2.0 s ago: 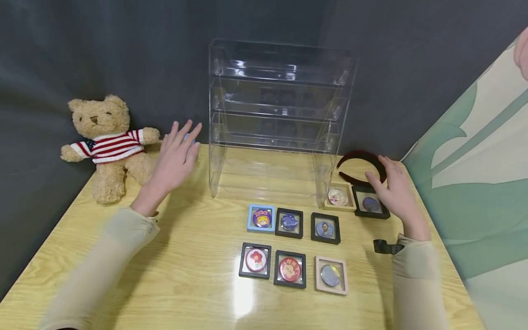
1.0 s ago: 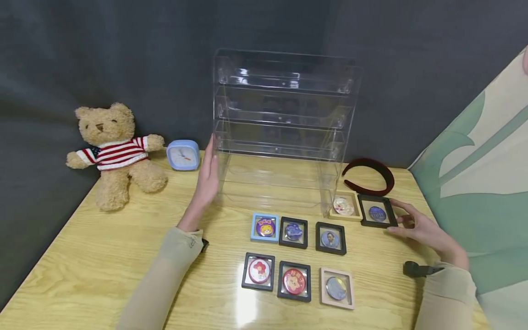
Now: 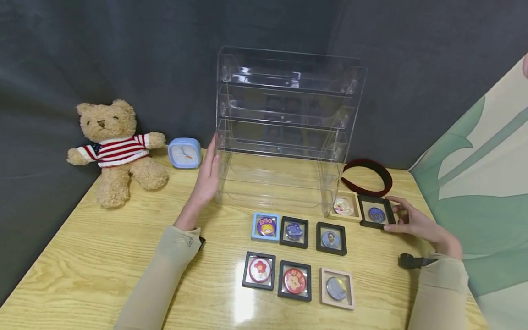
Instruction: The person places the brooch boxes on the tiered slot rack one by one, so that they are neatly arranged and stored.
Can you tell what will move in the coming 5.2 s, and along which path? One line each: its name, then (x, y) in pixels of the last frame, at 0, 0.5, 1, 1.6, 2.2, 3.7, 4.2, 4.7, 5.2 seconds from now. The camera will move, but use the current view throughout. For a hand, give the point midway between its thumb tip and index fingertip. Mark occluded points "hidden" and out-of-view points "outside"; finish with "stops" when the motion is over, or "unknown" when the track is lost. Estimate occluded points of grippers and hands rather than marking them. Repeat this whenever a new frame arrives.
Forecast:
black frame box with dark blue brooch: (377, 213) (380, 208) (381, 206) (397, 182) (400, 171) (312, 110) (290, 96) (271, 89) (263, 96)
right hand: (391, 211) (396, 208) (396, 206) (419, 184) (425, 174) (337, 105) (312, 87) (290, 80) (280, 87)

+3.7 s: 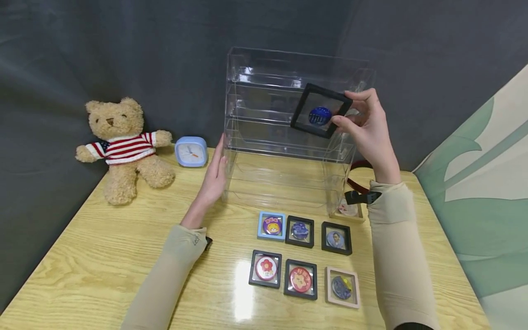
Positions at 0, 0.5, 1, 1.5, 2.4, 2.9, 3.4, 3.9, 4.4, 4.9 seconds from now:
black frame box with dark blue brooch: (321, 111) (299, 97) (280, 90) (271, 96) (261, 98) (253, 98) stops
right hand: (346, 107) (321, 88) (299, 81) (288, 88) (278, 90) (274, 91) (274, 91) (287, 87) (326, 110) (370, 139)

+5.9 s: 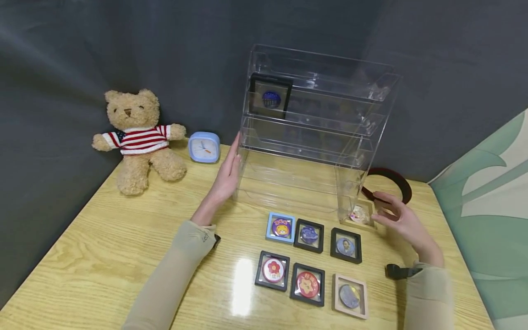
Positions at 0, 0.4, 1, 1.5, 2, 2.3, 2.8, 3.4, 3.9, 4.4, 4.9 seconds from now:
yellow frame box with cream brooch: (357, 213) (357, 213) (359, 214) (360, 215) (360, 215) (363, 215) (369, 210) (381, 198) (393, 187) (399, 182) (400, 176)
right hand: (379, 204) (376, 210) (375, 212) (376, 213) (375, 215) (377, 215) (382, 208) (400, 196) (415, 188) (425, 183) (431, 174)

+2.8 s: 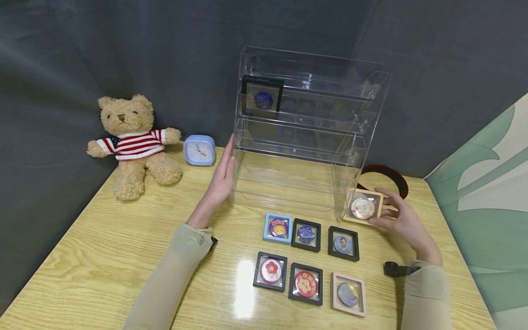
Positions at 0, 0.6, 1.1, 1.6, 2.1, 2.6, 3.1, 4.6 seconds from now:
yellow frame box with cream brooch: (364, 207) (375, 195) (386, 184) (392, 180) (393, 173) (378, 152) (365, 131) (318, 95)
right hand: (378, 205) (395, 193) (409, 184) (418, 179) (423, 170) (409, 149) (396, 124) (341, 85)

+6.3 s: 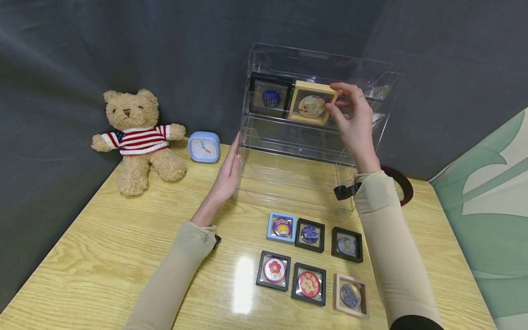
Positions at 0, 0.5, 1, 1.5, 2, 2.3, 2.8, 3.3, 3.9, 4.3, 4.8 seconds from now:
black frame box with portrait brooch: (346, 245) (346, 245) (346, 245) (346, 245) (346, 245) (346, 245) (346, 245) (346, 245) (347, 245) (350, 242) (359, 231)
right hand: (335, 94) (335, 94) (347, 95) (377, 116) (405, 173) (413, 201) (391, 232) (378, 233) (360, 243) (362, 243) (371, 235)

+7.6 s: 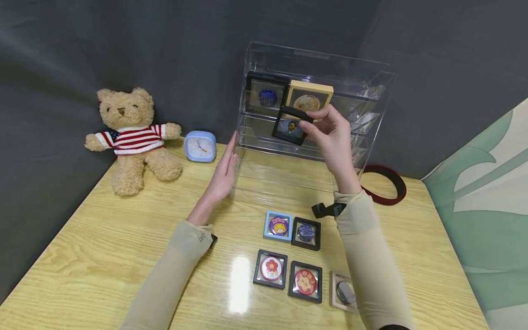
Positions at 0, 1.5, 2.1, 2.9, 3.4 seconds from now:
black frame box with portrait brooch: (292, 126) (263, 133) (260, 132) stops
right hand: (310, 120) (275, 129) (274, 129) (315, 130) (379, 187)

